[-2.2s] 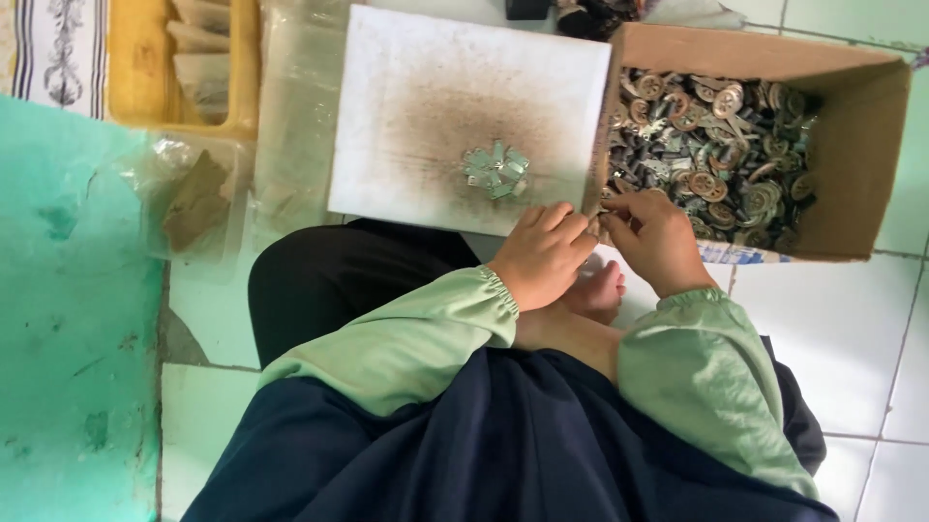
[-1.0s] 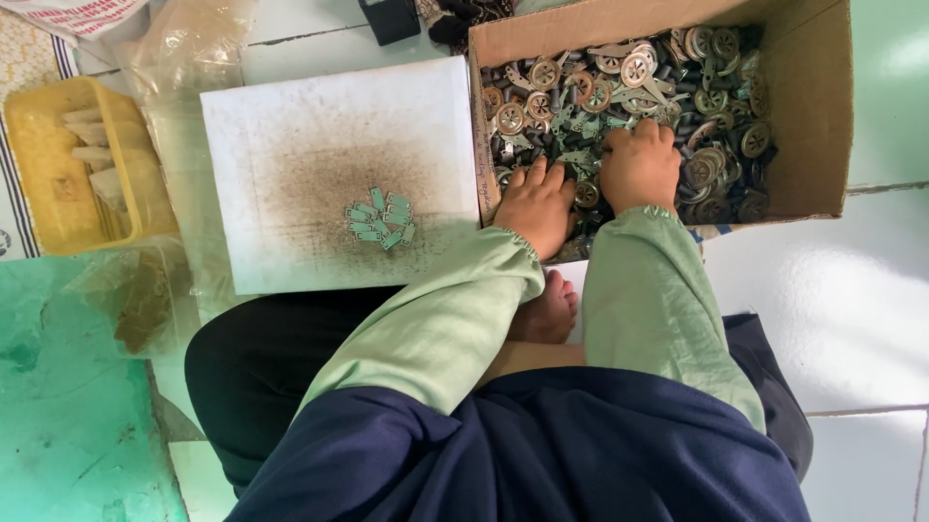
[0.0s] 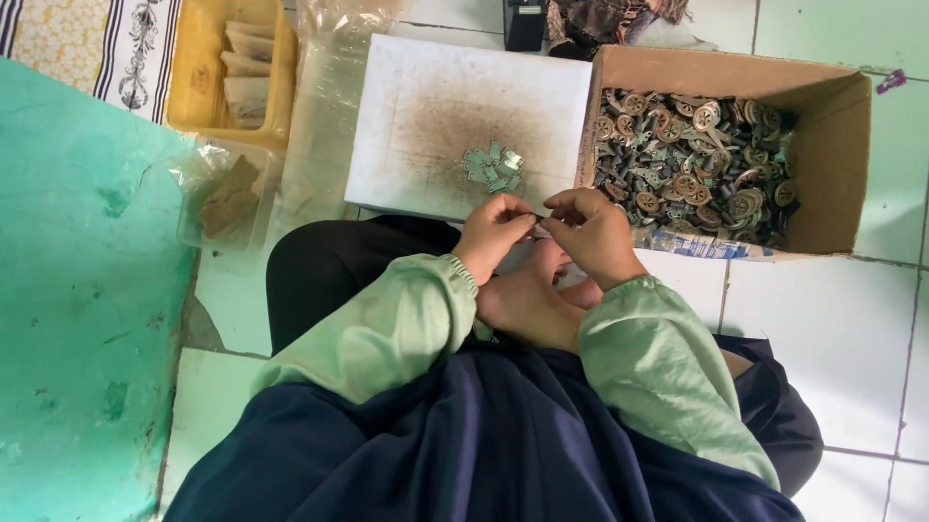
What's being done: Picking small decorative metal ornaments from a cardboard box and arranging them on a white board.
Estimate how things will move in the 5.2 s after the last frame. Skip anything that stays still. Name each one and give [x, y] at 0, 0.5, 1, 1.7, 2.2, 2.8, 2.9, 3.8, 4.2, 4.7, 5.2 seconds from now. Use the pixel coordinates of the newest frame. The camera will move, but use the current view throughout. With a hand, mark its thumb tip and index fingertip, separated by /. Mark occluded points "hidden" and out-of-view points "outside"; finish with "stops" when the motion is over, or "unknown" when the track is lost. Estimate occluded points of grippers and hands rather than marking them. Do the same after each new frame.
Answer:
small flat metal ornament: [539, 222] [507, 217] [500, 213] [476, 149] hidden hidden hidden hidden hidden hidden hidden
left hand: [531, 218]/[530, 213] [499, 223]/[502, 211] [494, 216]/[503, 202] [453, 148]/[458, 146] [544, 193]/[550, 190] [614, 228]/[619, 206] [613, 229]/[619, 207] [614, 225]/[622, 206] [614, 222]/[624, 204] [625, 199]/[630, 193] [638, 198]/[633, 189]
right hand: [551, 224]/[551, 204] [512, 227]/[516, 208] [494, 225]/[505, 218] [488, 158]/[488, 149] [608, 179]/[603, 161] [662, 160]/[661, 156] [652, 164]/[662, 156] [648, 164]/[656, 155] [648, 160]/[653, 157] [657, 172]/[654, 174] [629, 212]/[630, 208]

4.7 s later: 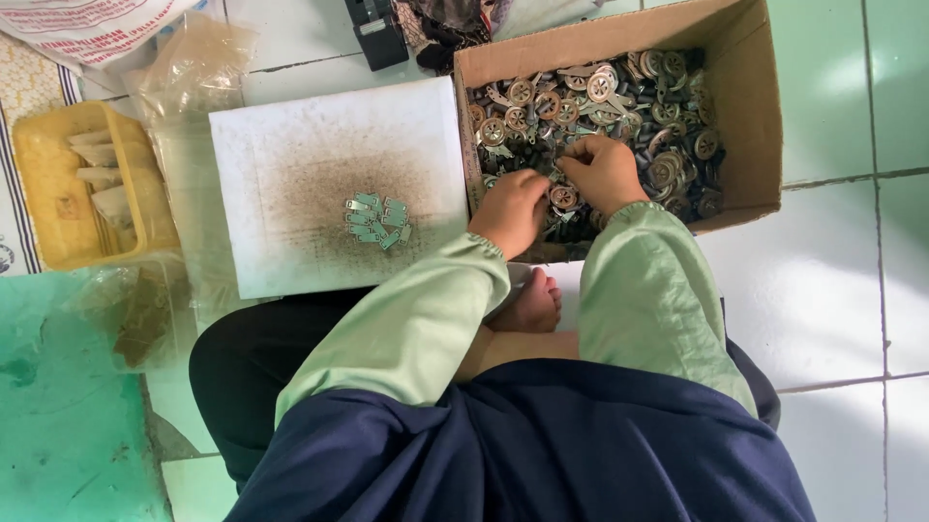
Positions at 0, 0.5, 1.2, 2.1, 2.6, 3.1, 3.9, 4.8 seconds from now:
small flat metal ornament: [556, 170] [549, 201] [505, 226] [360, 174] [370, 173] hidden hidden hidden
small dark metal piece: hidden hidden hidden hidden hidden [394, 182] [526, 204] hidden
left hand: [544, 197]/[549, 186] [550, 203]/[543, 193] [484, 220]/[480, 215] [330, 188]/[341, 173] [338, 189]/[355, 174] [357, 191]/[350, 167] [467, 278]/[465, 260] [332, 190]/[334, 178]
right hand: [569, 160]/[568, 160] [540, 226]/[541, 220] [523, 234]/[526, 215] [388, 180]/[374, 163] [395, 171]/[381, 148] [400, 185]/[394, 174] [529, 213]/[534, 198] [393, 180]/[385, 170]

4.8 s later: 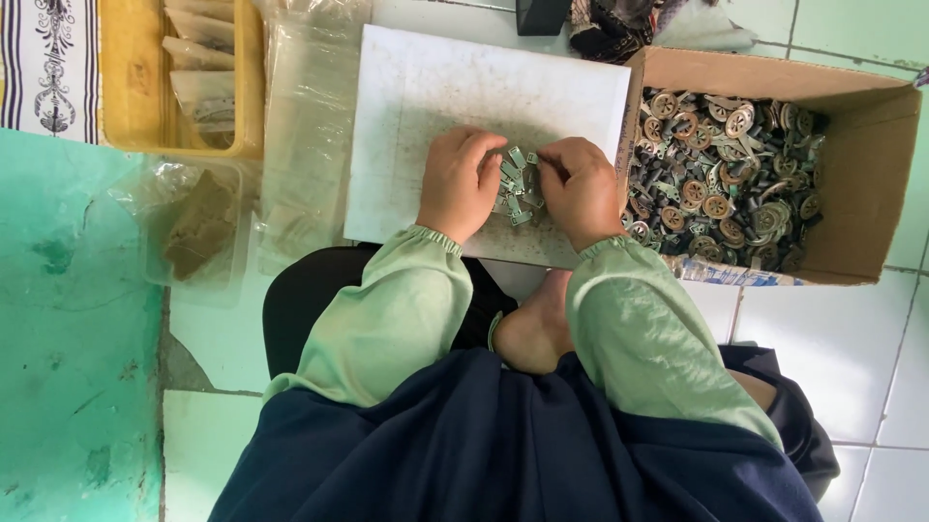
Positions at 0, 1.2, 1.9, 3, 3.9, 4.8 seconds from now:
left hand: [492, 153]/[501, 141] [625, 254]/[621, 248] [661, 249]/[633, 251] [637, 253]/[622, 238] stops
right hand: [546, 159]/[542, 146] [656, 258]/[656, 244] [671, 204]/[669, 183] [666, 190]/[660, 172] [718, 192]/[709, 178] [721, 201]/[692, 194]

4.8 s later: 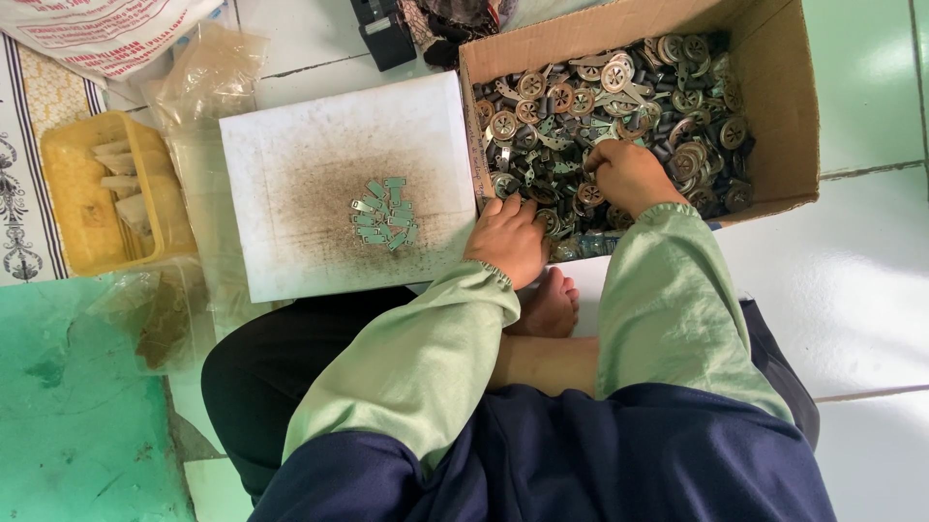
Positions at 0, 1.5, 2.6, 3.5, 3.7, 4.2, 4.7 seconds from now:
left hand: [549, 235]/[540, 225] [544, 235]/[548, 206] [536, 226]/[543, 194] [534, 224]/[537, 194] [535, 224]/[538, 197] [536, 218]/[542, 195] [555, 237]/[546, 221]
right hand: [612, 163]/[588, 165] [557, 222]/[560, 215] [573, 199]/[560, 196] [563, 212]/[550, 202] [558, 214]/[551, 203] [599, 192]/[596, 170] [607, 186]/[597, 176]

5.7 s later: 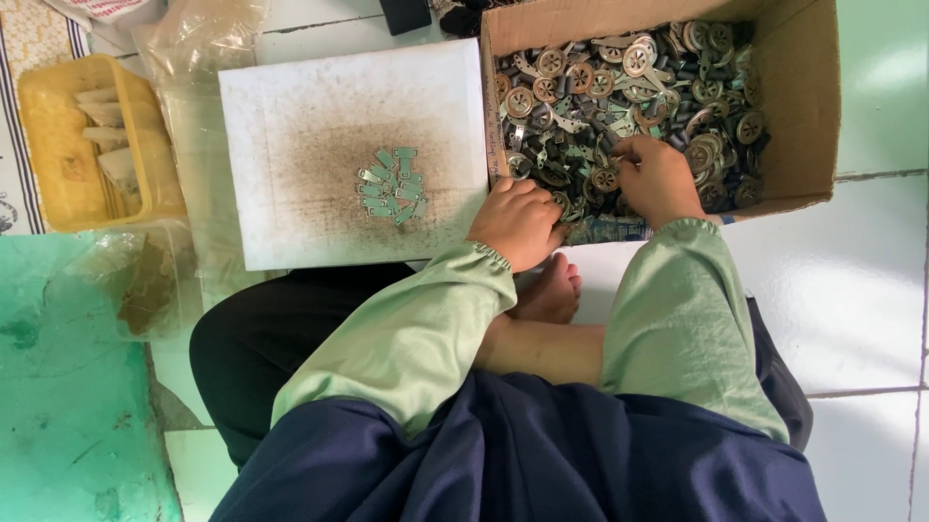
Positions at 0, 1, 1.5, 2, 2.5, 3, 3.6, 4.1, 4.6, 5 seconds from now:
right hand: [630, 161]/[617, 150] [551, 177]/[548, 160] [612, 152]/[610, 136] [587, 164]/[572, 165] [561, 163]/[545, 158] [573, 170]/[551, 172] [600, 149]/[587, 141] [562, 171]/[565, 170] [579, 143]/[576, 125] [561, 160]/[546, 148]

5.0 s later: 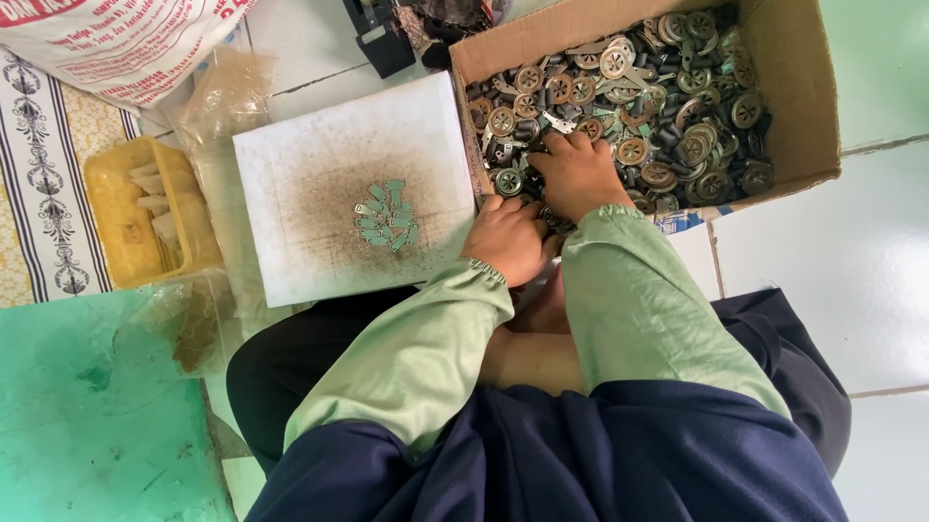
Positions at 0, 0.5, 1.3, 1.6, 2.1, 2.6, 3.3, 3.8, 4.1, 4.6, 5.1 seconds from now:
right hand: [548, 173]/[533, 163] [611, 150]/[603, 141] [582, 166]/[580, 149] [557, 172]/[557, 152] [559, 169]/[564, 156] [561, 162]/[579, 140] [580, 162]/[606, 132] [568, 174]/[568, 163] [594, 158]/[592, 147] [556, 197]/[558, 187] [562, 196]/[567, 189]

